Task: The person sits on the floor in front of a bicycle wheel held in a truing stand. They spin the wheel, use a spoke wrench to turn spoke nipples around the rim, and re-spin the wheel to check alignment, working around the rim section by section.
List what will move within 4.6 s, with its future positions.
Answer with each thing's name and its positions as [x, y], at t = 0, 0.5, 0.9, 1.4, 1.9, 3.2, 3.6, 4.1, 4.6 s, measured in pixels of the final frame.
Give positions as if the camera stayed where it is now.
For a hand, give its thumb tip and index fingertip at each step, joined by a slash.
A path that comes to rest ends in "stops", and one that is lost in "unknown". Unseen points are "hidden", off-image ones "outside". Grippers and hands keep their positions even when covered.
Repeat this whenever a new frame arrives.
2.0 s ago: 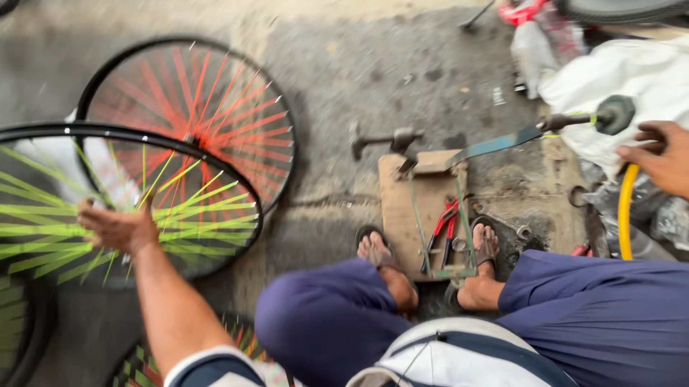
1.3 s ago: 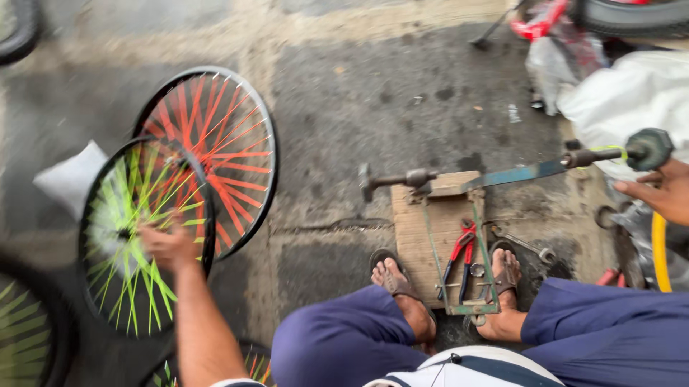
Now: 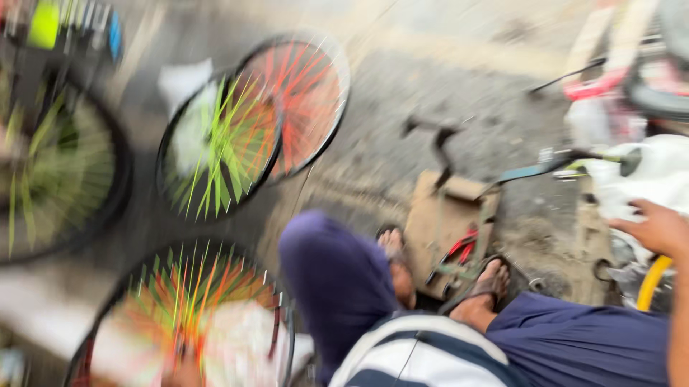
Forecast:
black wheel with orange spokes: [183, 349] [114, 282] hidden outside outside [524, 151] [522, 152] [519, 151] [536, 146]
left hand: [213, 323]/[183, 330] [124, 231]/[83, 241] [317, 79]/[250, 53] [614, 207]/[606, 176] outside [444, 138]/[446, 137] [454, 149]/[452, 133] [333, 185]/[332, 187] [376, 269]/[375, 253]
right hand: [599, 218]/[619, 196] [621, 165]/[636, 149] outside/[683, 95] outside outside [491, 160]/[509, 141] [492, 162]/[510, 144] [487, 162]/[497, 148] [491, 158]/[495, 147]

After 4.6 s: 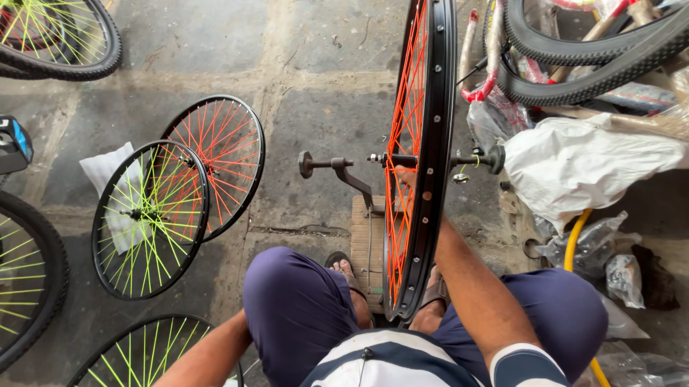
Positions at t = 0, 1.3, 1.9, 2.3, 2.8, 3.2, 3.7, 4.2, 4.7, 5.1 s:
left hand: [323, 301]/[321, 285] [323, 162]/[308, 144] [315, 151]/[314, 151] [283, 138]/[295, 137] [300, 145]/[314, 146] [282, 141]/[304, 142] [293, 141]/[304, 149] [291, 145]/[310, 151] [286, 143]/[299, 145] [305, 143]/[305, 137]

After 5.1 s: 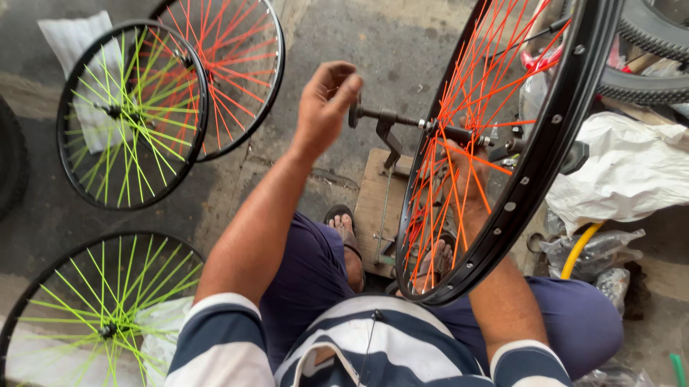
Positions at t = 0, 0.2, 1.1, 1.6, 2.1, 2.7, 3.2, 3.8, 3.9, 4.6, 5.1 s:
black wheel with orange spokes: [474, 135] [472, 134] [478, 139] [477, 166] [475, 141] [476, 136] [473, 141] [453, 134] stops
truing stand screw knob with green tie: [574, 157] [574, 157] [574, 157] [574, 157] [574, 157] [574, 157] [574, 157] [563, 161] stops
left hand: [356, 78]/[354, 68] [434, 111]/[424, 74] [444, 92]/[442, 85] unknown
right hand: [450, 145]/[462, 124] [450, 142]/[462, 122] [448, 144]/[458, 124] [450, 158]/[462, 138] [452, 144]/[464, 125] [452, 142]/[463, 123] [443, 164]/[447, 145] [567, 160]/[560, 135] [586, 145]/[565, 138] [573, 165]/[576, 138] [571, 166]/[570, 142]

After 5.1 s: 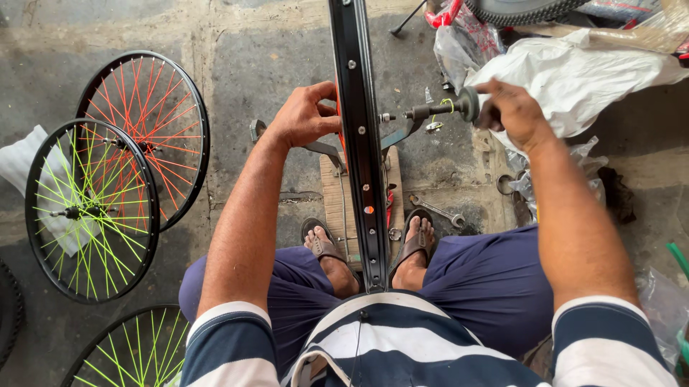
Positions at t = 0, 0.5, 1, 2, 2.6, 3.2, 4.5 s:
right hand: [480, 107]/[475, 84] [478, 113]/[470, 86] [493, 76]/[472, 84] [474, 105]/[474, 79] [482, 83]/[468, 88] [483, 83]/[467, 92] [471, 84]/[470, 104]

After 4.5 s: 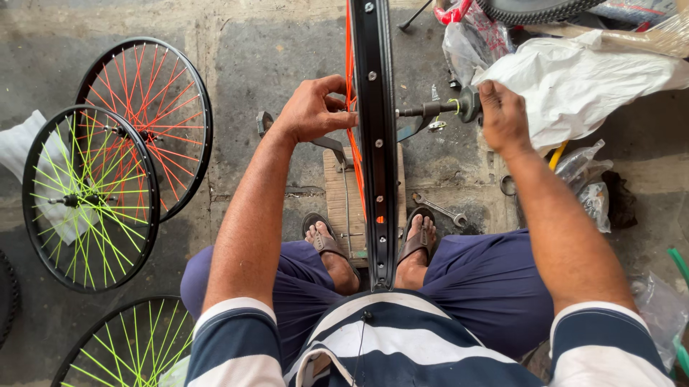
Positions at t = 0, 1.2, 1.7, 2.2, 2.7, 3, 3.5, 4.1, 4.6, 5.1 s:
truing stand screw knob: [264, 124] [284, 124] [291, 118] [297, 113] [303, 108] [297, 99] [300, 104] [290, 115] [285, 104] [285, 106]
truing stand screw knob with green tie: [469, 104] hidden hidden hidden hidden hidden hidden hidden [457, 86] [467, 84]
left hand: [361, 122]/[355, 92] [298, 100]/[290, 100] unknown
right hand: [480, 83]/[478, 103] [451, 85]/[457, 75] unknown

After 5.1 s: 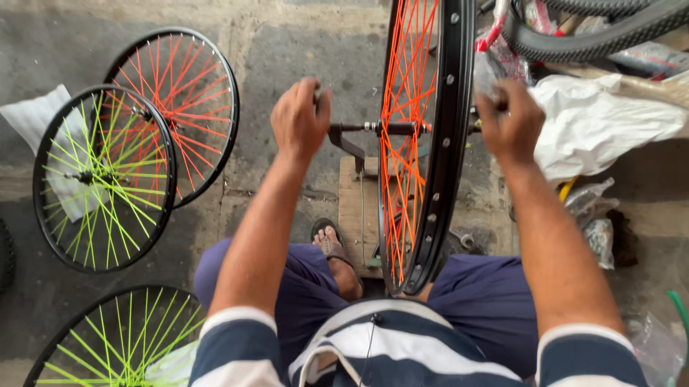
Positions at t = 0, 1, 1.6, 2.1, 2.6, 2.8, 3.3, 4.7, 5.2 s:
truing stand screw knob with green tie: [495, 110] hidden [481, 110] [483, 114] [487, 125] [480, 119] [471, 120] [481, 123] [477, 117]
left hand: [334, 104]/[320, 100] [336, 112]/[322, 115] [338, 106]/[321, 97] [329, 101]/[319, 99] [331, 107]/[319, 108] [337, 112]/[320, 113] [331, 110]/[317, 108] stops

